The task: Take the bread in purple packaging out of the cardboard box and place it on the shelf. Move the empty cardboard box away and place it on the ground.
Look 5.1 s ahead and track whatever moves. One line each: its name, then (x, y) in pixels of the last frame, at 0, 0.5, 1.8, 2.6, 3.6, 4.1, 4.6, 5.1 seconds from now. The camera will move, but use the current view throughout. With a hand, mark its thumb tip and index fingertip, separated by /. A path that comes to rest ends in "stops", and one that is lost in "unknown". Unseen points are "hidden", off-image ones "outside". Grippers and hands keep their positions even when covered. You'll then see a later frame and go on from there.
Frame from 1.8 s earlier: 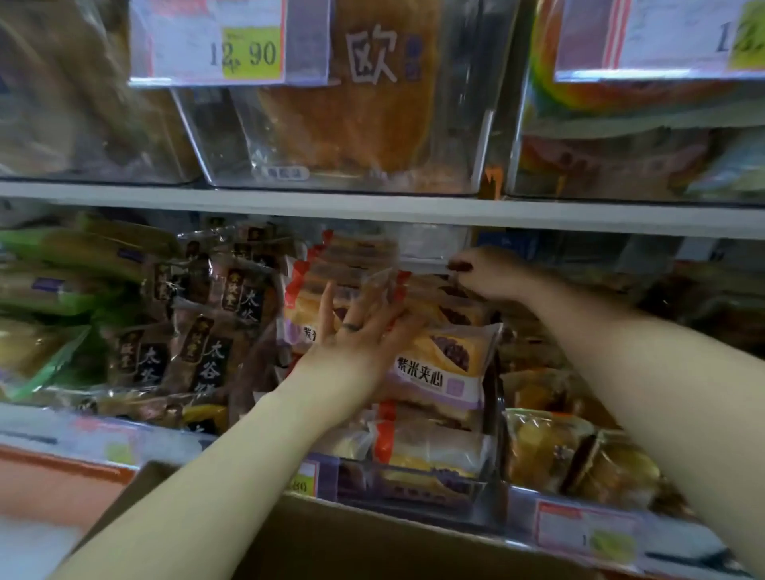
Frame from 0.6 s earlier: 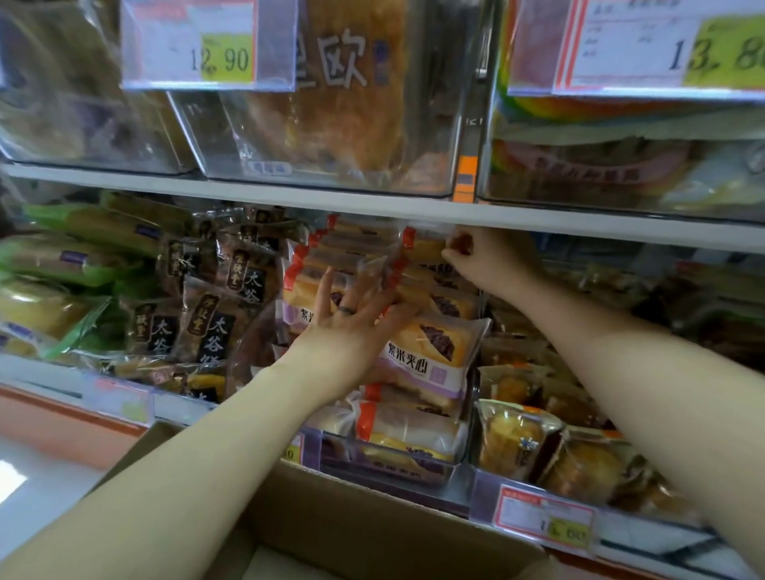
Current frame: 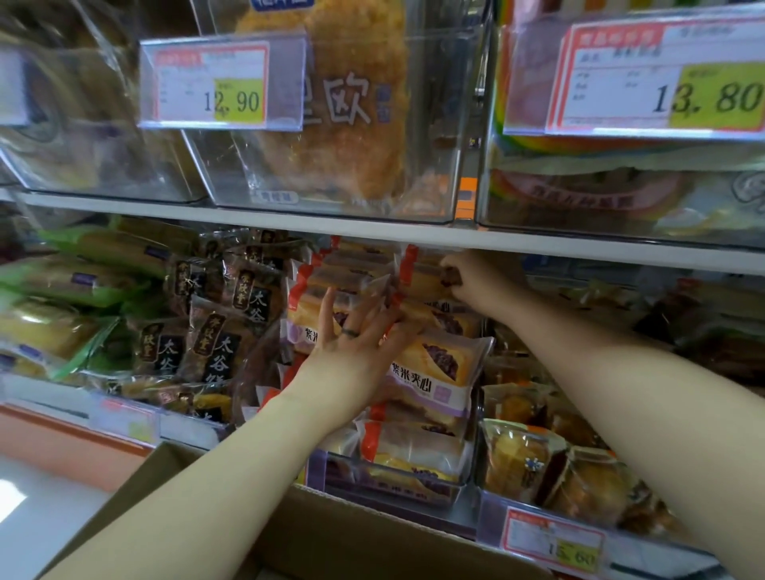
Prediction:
purple-label bread pack: (433, 368) (429, 369) (434, 331) stops
open cardboard box: (335, 548) (335, 548) (335, 548) (335, 548) (335, 548) (335, 548) (335, 548) outside
left hand: (380, 386)/(400, 322) (392, 388)/(405, 316) (408, 351)/(408, 289) (346, 371)/(337, 300) (352, 388)/(355, 347) (326, 519)/(344, 493) outside/(195, 554) outside
right hand: (449, 285)/(439, 269) (433, 321)/(429, 308) (453, 334)/(453, 311) (424, 366)/(392, 333) (428, 402)/(427, 388) (421, 562)/(419, 526) outside outside

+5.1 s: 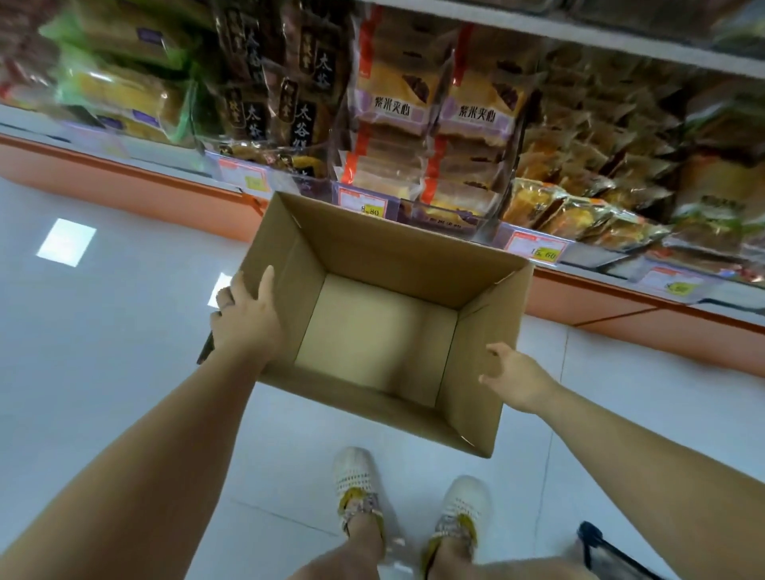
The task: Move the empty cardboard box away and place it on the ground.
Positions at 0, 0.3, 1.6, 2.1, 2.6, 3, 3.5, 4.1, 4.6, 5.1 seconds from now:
open cardboard box: (377, 325) (383, 342) outside hidden hidden hidden hidden hidden hidden hidden
left hand: (274, 319)/(263, 266) (228, 312)/(231, 300) unknown
right hand: (480, 373)/(489, 342) (515, 385)/(494, 348) unknown

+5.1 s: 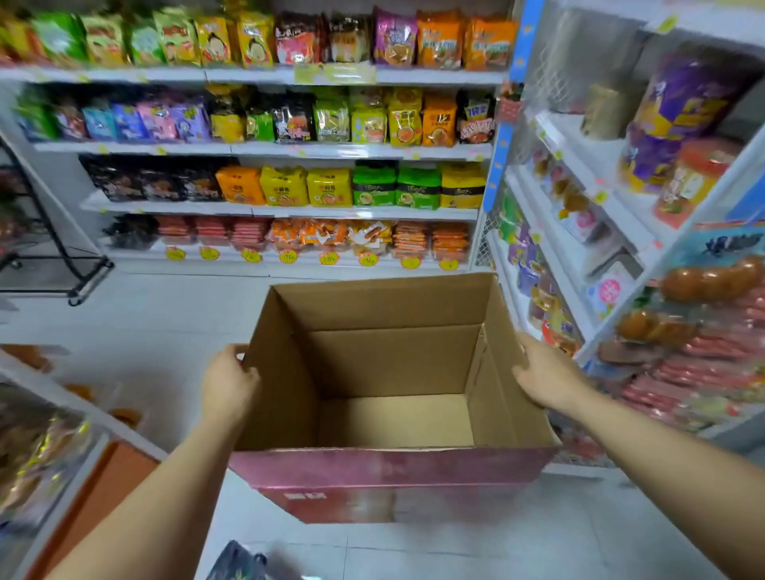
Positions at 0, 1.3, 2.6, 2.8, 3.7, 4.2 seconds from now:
open cardboard box: (388, 395) (226, 242) (124, 193) (110, 195) (87, 232) (78, 232)
left hand: (246, 367)/(247, 346) (129, 260)/(129, 256) (53, 199)/(59, 197) (41, 198)/(46, 197) (42, 236)/(43, 232) (53, 243)/(38, 242)
right hand: (516, 365)/(505, 336) (287, 212)/(283, 206) (168, 177)/(178, 186) (157, 183)/(164, 188) (126, 233)/(136, 230) (116, 235)/(128, 232)

